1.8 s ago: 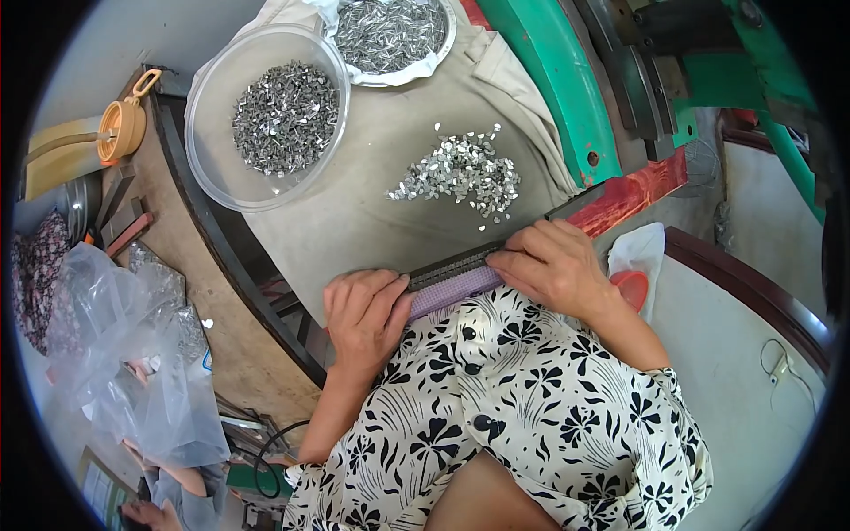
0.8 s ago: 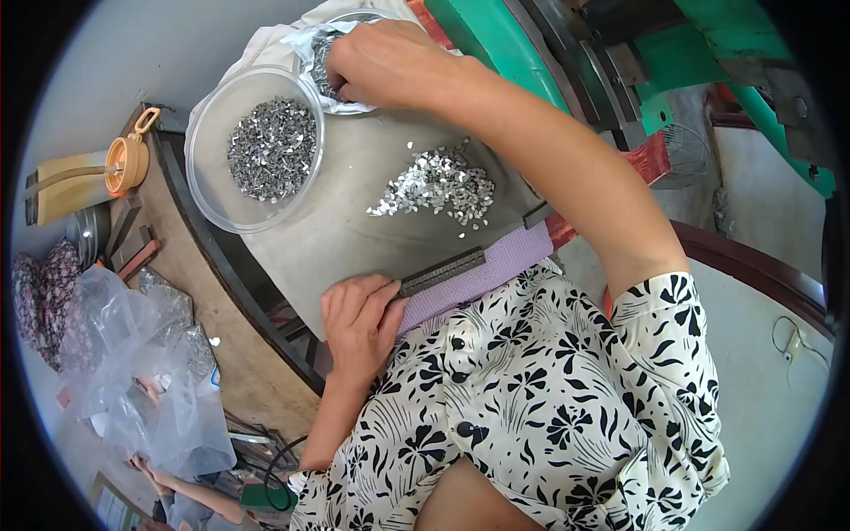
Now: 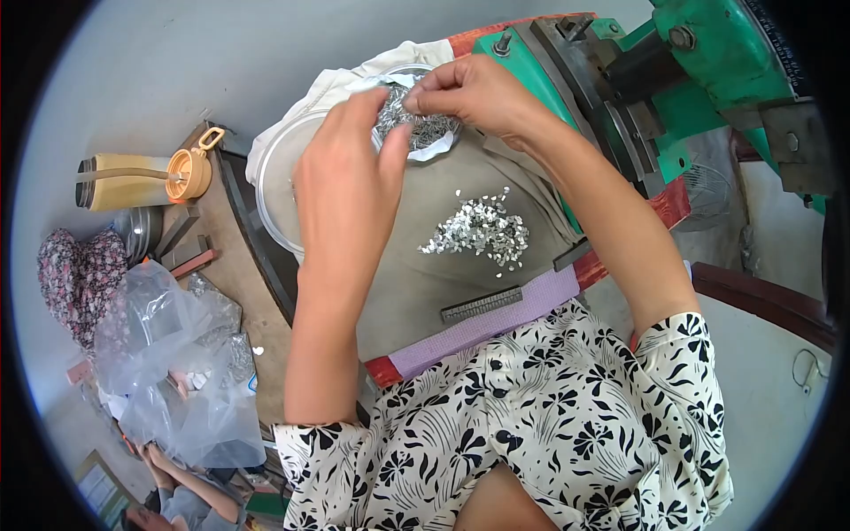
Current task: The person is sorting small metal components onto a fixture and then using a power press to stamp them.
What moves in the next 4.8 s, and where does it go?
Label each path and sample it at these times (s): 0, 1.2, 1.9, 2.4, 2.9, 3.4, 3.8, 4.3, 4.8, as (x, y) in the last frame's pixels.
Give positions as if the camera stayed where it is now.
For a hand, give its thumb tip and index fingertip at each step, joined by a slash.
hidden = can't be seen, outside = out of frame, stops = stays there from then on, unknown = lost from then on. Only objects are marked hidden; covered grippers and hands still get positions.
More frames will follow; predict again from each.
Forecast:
slotted metal fixture bar: (481, 305) (481, 305) (481, 305) (481, 305) (481, 305) (460, 312) (457, 316) stops
left hand: (396, 132)/(381, 106) (415, 88)/(411, 84) (439, 150)/(440, 145) (460, 185)/(459, 186) (427, 316)/(423, 300) (446, 333)/(439, 315) stops
right hand: (405, 107)/(409, 108) (422, 79)/(419, 92) (426, 83)/(432, 95) (448, 121)/(455, 130) (447, 281)/(447, 271) (455, 300)/(458, 289) (451, 312)/(458, 301) stops

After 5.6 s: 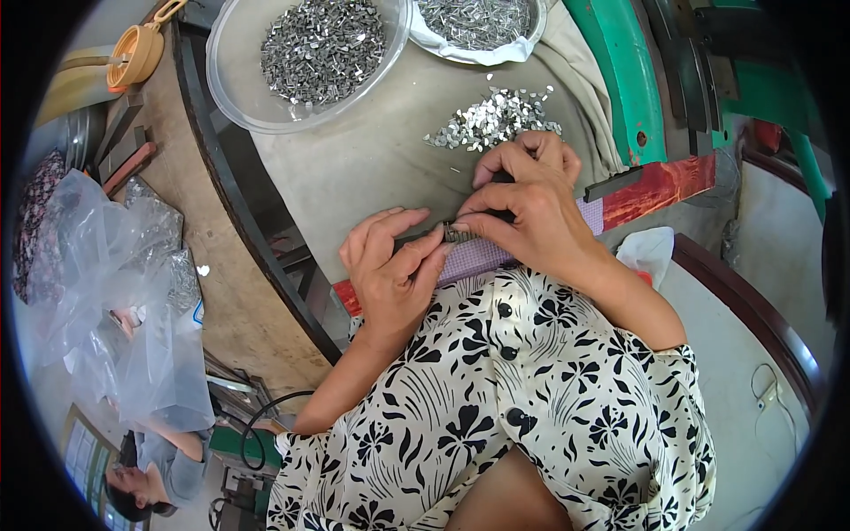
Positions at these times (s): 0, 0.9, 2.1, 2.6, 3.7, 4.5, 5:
slotted metal fixture bar: (461, 232) (479, 229) (489, 226) (479, 228) (489, 225) (494, 221) (482, 218)
flat dark metal bar: (612, 183) (612, 183) (612, 183) (612, 183) (612, 183) (608, 199) (500, 225)
right hand: (464, 226)/(471, 210) (491, 224)/(499, 211) (536, 216)/(537, 204) (494, 218)/(495, 204) (541, 217)/(544, 205) (622, 211)/(628, 189) (529, 233)/(528, 209)

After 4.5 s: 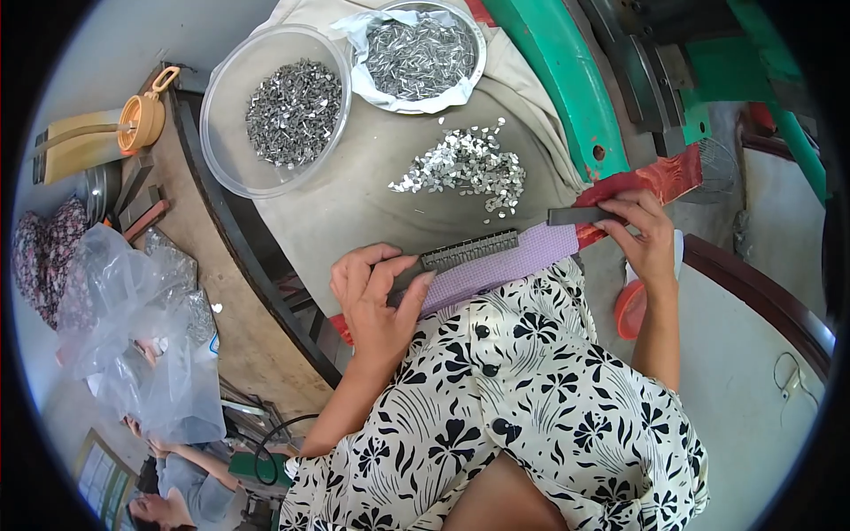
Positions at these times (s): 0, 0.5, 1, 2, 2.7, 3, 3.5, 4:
slotted metal fixture bar: (469, 251) (456, 250) (464, 249) (581, 198) (677, 164) (650, 87) (630, 84) (635, 90)
flat dark metal bar: (584, 215) (466, 257) (471, 254) (617, 198) (698, 189) (677, 132) (651, 99) (648, 105)
left hand: (420, 278)/(407, 263) (410, 261)/(398, 273) (424, 271)/(412, 274) (508, 208)/(523, 174) (656, 131)/(655, 123) (625, 145)/(652, 125) (616, 147)/(651, 124) (617, 146)/(618, 49)
right hand: (604, 225)/(607, 202) (503, 260)/(498, 237) (512, 255)/(512, 229) (606, 220)/(623, 202) (669, 211)/(687, 202) (650, 175)/(670, 163) (657, 90)/(648, 75) (658, 76)/(655, 72)

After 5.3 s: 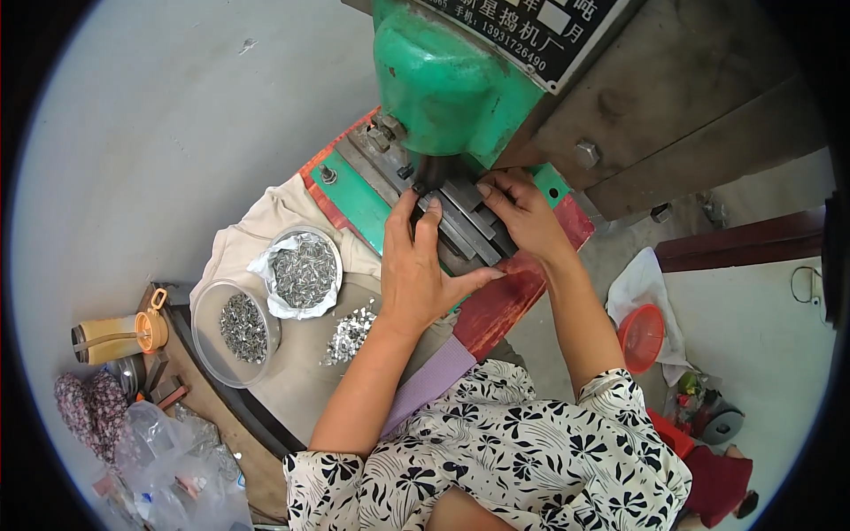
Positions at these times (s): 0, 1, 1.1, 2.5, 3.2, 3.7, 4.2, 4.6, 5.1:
slotted metal fixture bar: (461, 230) (453, 227) (453, 227) (446, 226) (450, 226) (435, 214) (430, 197) (428, 195) (435, 207)
flat dark metal bar: (470, 231) (464, 228) (464, 228) (458, 225) (460, 225) (446, 212) stops
left hand: (490, 276)/(433, 201) (491, 268)/(414, 186) (492, 267)/(414, 185) (482, 259)/(398, 186) (465, 262)/(412, 189) (456, 241)/(405, 175) (448, 216)/(397, 154) (449, 222)/(394, 158) (455, 230)/(404, 166)
right hand: (477, 186)/(470, 190) (475, 182)/(471, 191) (475, 183)/(472, 191) (472, 184)/(470, 181) (727, 166)/(725, 137) unknown

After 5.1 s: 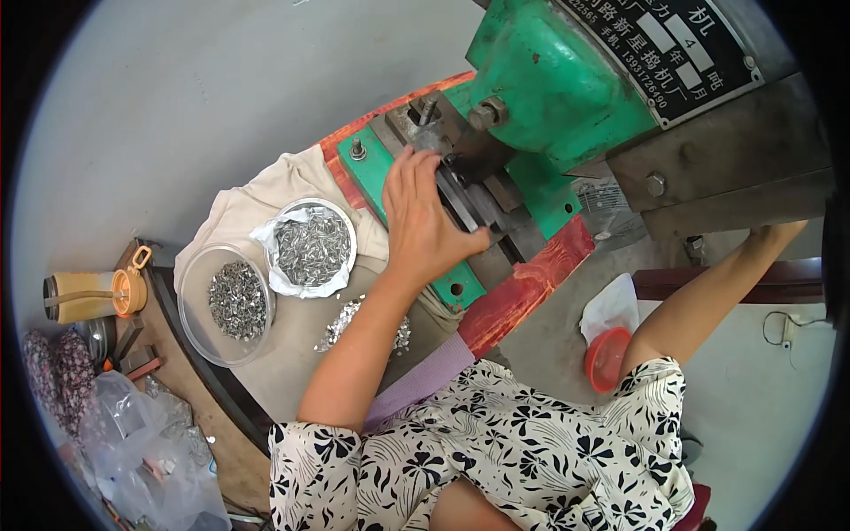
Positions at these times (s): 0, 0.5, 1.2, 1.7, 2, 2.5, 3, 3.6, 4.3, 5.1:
slotted metal fixture bar: (462, 202) (473, 223) (472, 216) (524, 272) (386, 297) (202, 265) (411, 377) (393, 381) (393, 381) (378, 388)
flat dark metal bar: (474, 204) (486, 223) (488, 222) (535, 299) (398, 301) (315, 298) (488, 306) (450, 324) stops
left hand: (473, 227)/(438, 156) (475, 257)/(442, 183) (488, 251)/(451, 177) (492, 284)/(484, 249) (361, 302)/(372, 281) (203, 301)/(197, 274) (391, 382)/(399, 379) (337, 371)/(334, 363) (332, 377)/(327, 367) (344, 381)/(338, 376)
right hand: (789, 177)/(786, 169) (715, 195)/(728, 187) (515, 231)/(527, 226) (562, 314)/(566, 302) (429, 287)/(430, 264) (339, 292)/(334, 279) (508, 288)/(507, 284) (402, 351)/(393, 343) (369, 353)/(360, 346) (390, 394)/(383, 388)

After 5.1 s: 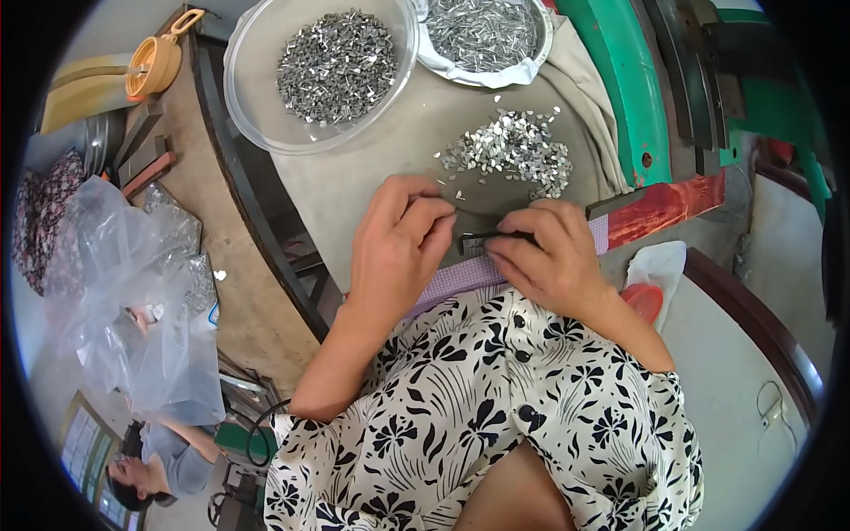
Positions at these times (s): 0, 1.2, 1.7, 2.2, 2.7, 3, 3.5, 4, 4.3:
slotted metal fixture bar: (489, 244) (506, 241) (507, 239) (507, 239) (507, 239) (488, 241) (509, 243) (507, 243) (498, 245)
left hand: (443, 221)/(441, 211) (463, 256)/(458, 231) (436, 183)/(436, 170) (446, 205)/(448, 192) (448, 194)/(447, 180) (454, 248)/(450, 235) (462, 260)/(462, 244) (480, 258)/(477, 245) (485, 259)/(479, 236)
right hand: (498, 257)/(498, 247) (529, 191)/(533, 176) (526, 165)/(531, 149) (518, 170)/(508, 161) (504, 212)/(513, 200) (498, 258)/(501, 247) (499, 187)/(492, 178) (493, 195)/(496, 187) (503, 214)/(508, 202)

